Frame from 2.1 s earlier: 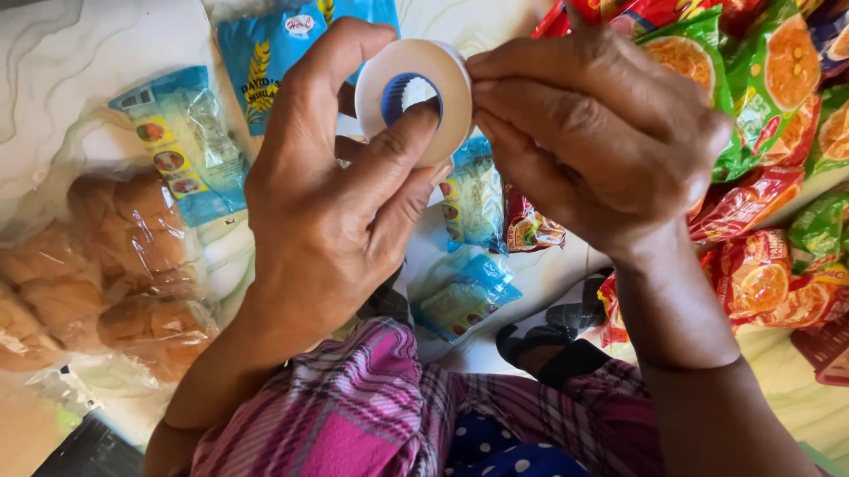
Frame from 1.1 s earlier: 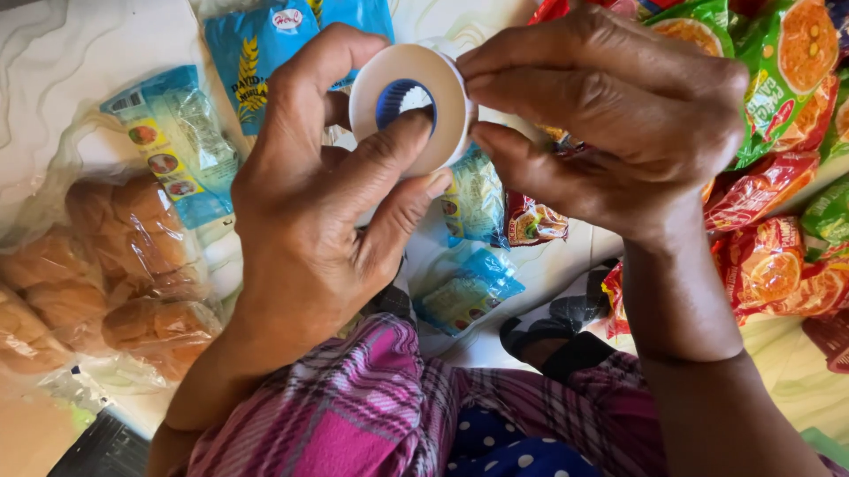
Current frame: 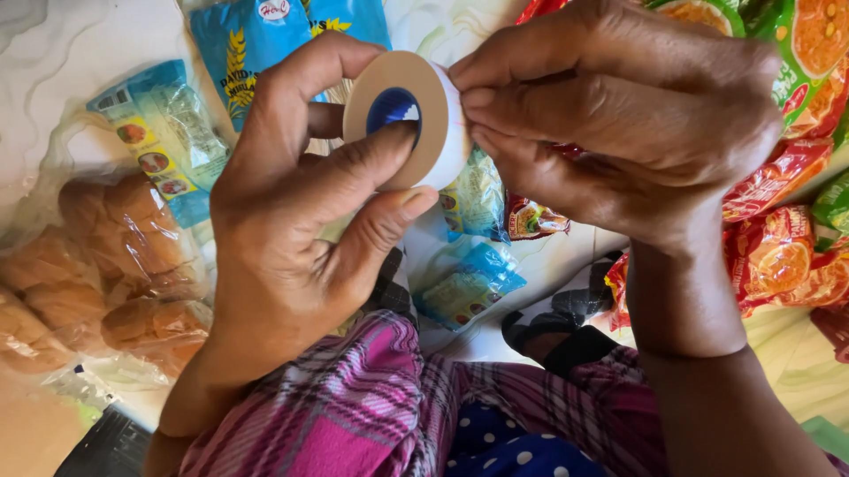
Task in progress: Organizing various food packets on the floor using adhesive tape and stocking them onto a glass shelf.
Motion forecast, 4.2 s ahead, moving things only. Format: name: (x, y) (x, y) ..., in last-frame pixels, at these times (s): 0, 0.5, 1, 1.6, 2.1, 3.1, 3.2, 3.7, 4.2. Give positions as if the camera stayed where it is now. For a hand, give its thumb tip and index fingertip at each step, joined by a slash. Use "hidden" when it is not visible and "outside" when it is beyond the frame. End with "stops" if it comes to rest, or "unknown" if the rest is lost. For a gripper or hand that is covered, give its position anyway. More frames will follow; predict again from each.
white label tape roll with blue core: (403, 122) (411, 127) (412, 133) (414, 131) (452, 105) (444, 95) stops
blue David's Misua noodle packet: (252, 73) (252, 73) (252, 73) (252, 73) (252, 73) (280, 102) (295, 110) (139, 115) hidden
small white price sticker: hidden hidden hidden hidden (519, 49) (458, 1) (458, 4) outside hidden
left hand: (438, 175)/(410, 136) (430, 178)/(417, 135) (438, 189)/(419, 135) (438, 188)/(419, 129) (447, 158)/(450, 116) (293, 130)/(209, 97) (295, 126)/(232, 86) (108, 119)/(207, 97) (594, 443)/(813, 103)
right hand: (496, 109)/(486, 95) (511, 130)/(495, 99) (513, 145)/(500, 114) (497, 148)/(498, 116) (549, 67)/(540, 70) outside/(500, 9) outside/(484, 9) outside unknown

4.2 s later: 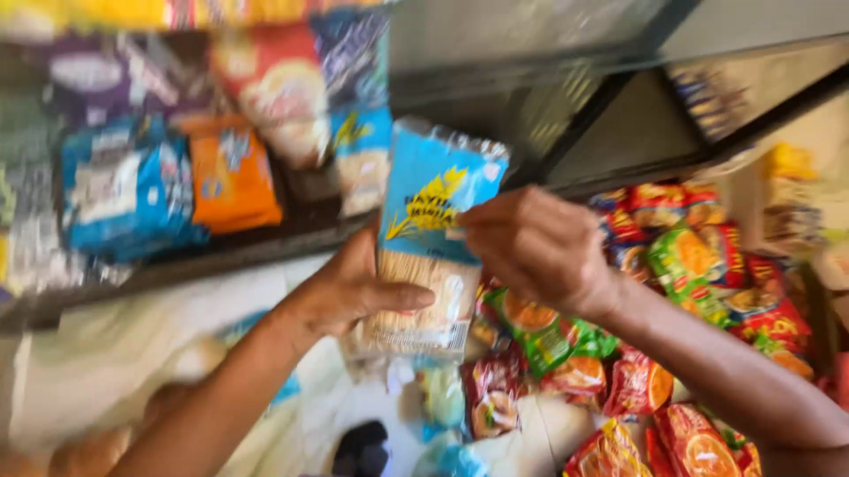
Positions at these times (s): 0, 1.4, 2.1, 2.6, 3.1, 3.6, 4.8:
blue David's Misua noodle packet: (431, 241) (481, 202) (423, 201) (390, 95) (353, 86) (399, 166) (348, 103)
small white price sticker: (455, 231) (488, 203) (437, 189) (401, 89) hidden hidden hidden
left hand: (430, 301)/(444, 214) (443, 202)/(474, 151) (395, 192)/(419, 180) (374, 161)/(337, 94) (345, 122)/(336, 91) (251, 103)/(329, 108) (376, 171)/(342, 117)
right hand: (483, 235)/(483, 231) (510, 227)/(507, 218) (496, 249)/(505, 198) (414, 142)/(432, 85) (372, 97)/(370, 76) (467, 146)/(443, 114) (396, 127)/(385, 95)

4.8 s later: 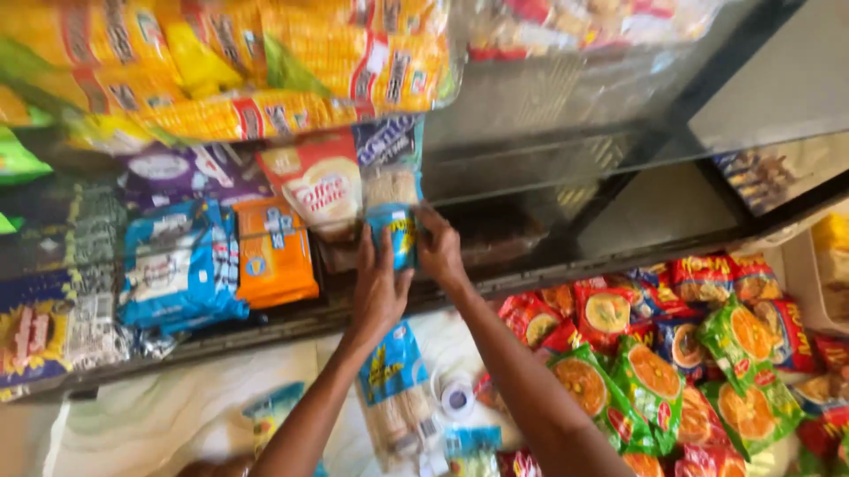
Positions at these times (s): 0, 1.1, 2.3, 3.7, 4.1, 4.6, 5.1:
white label tape roll with blue core: (456, 397) (456, 397) (516, 320) (559, 340) (551, 325) (529, 315) (525, 303)
blue David's Misua noodle packet: (393, 219) hidden (458, 276) stops
left hand: (411, 271)/(383, 227) (403, 306)/(407, 303) (501, 302)/(470, 262) (538, 361)/(532, 309) (531, 348)/(520, 291) (531, 353)/(508, 286) (516, 324)/(505, 287)
right hand: (426, 232)/(416, 206) (591, 327)/(591, 318) (512, 349)/(543, 271) (562, 371)/(605, 320) (573, 378)/(602, 322) (550, 347)/(576, 322) (529, 363)/(562, 341)

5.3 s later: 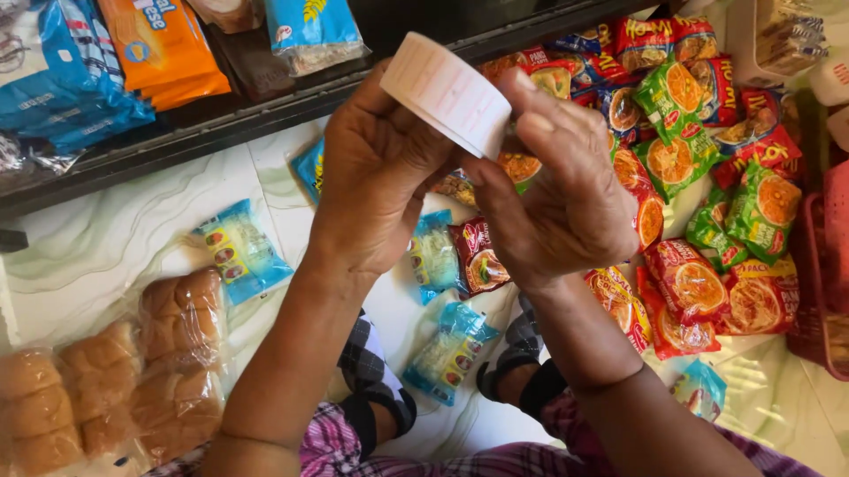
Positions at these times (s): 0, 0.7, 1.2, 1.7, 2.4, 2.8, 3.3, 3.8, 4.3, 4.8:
white label tape roll with blue core: (446, 95) (453, 86) (461, 63) (448, 107) (458, 121) (455, 127) (451, 134) (450, 149) (451, 160) (450, 167)
left hand: (447, 129)/(439, 78) (450, 125)/(416, 79) (493, 145)/(465, 76) (471, 160)/(447, 115) (473, 174)/(467, 127) (484, 176)/(469, 125) (484, 185)/(466, 133) (477, 187)/(455, 148) (475, 190)/(452, 156) (470, 197)/(449, 162)
right hand: (465, 158)/(521, 122) (475, 139)/(513, 138) (472, 129)/(526, 92) (535, 130)/(547, 95) (532, 141)/(523, 112) (529, 132)/(519, 114) (512, 144)/(507, 122) (505, 157)/(494, 139) (504, 172)/(494, 152) (501, 168)/(491, 158)

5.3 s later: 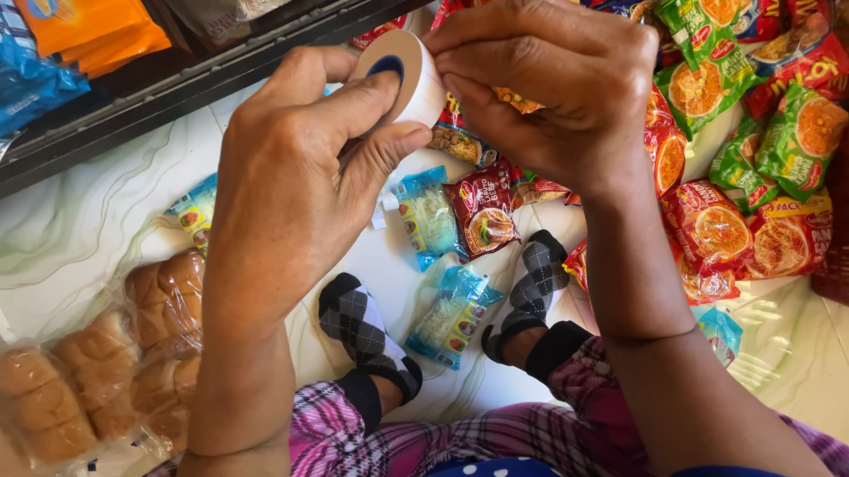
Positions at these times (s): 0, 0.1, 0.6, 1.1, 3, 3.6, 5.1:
white label tape roll with blue core: (397, 83) (394, 79) (400, 71) (400, 69) (389, 110) (376, 103) (376, 103)
blue David's Misua noodle packet: hidden hidden hidden hidden (314, 136) (333, 149) (343, 127)
left hand: (431, 132)/(397, 74) (436, 132)/(406, 76) (441, 142)/(410, 83) (442, 138)/(406, 83) (408, 121)/(392, 108) (292, 111)/(267, 116) (268, 54)/(273, 73)

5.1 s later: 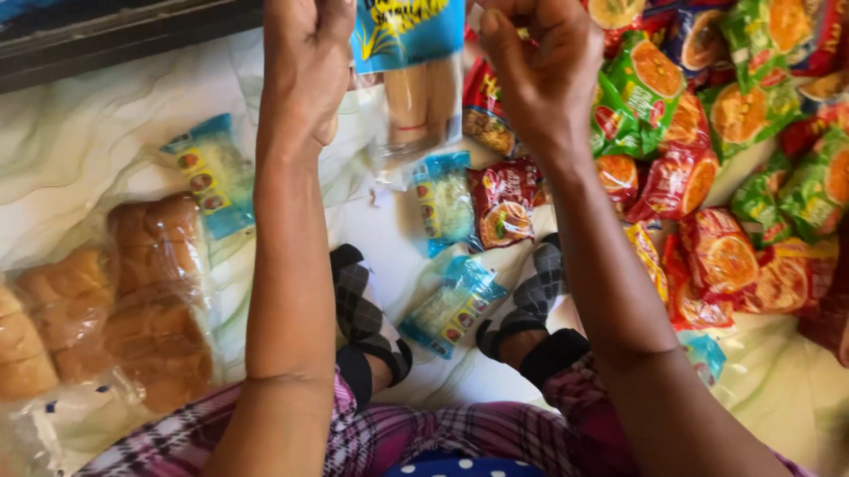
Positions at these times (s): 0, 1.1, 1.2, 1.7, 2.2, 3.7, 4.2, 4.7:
blue David's Misua noodle packet: (409, 66) outside outside outside outside hidden hidden hidden
small white price sticker: (475, 17) outside outside outside outside hidden hidden hidden
left hand: outside/(348, 8) outside outside outside outside outside unknown
right hand: (489, 11)/(489, 18) outside outside outside outside outside unknown

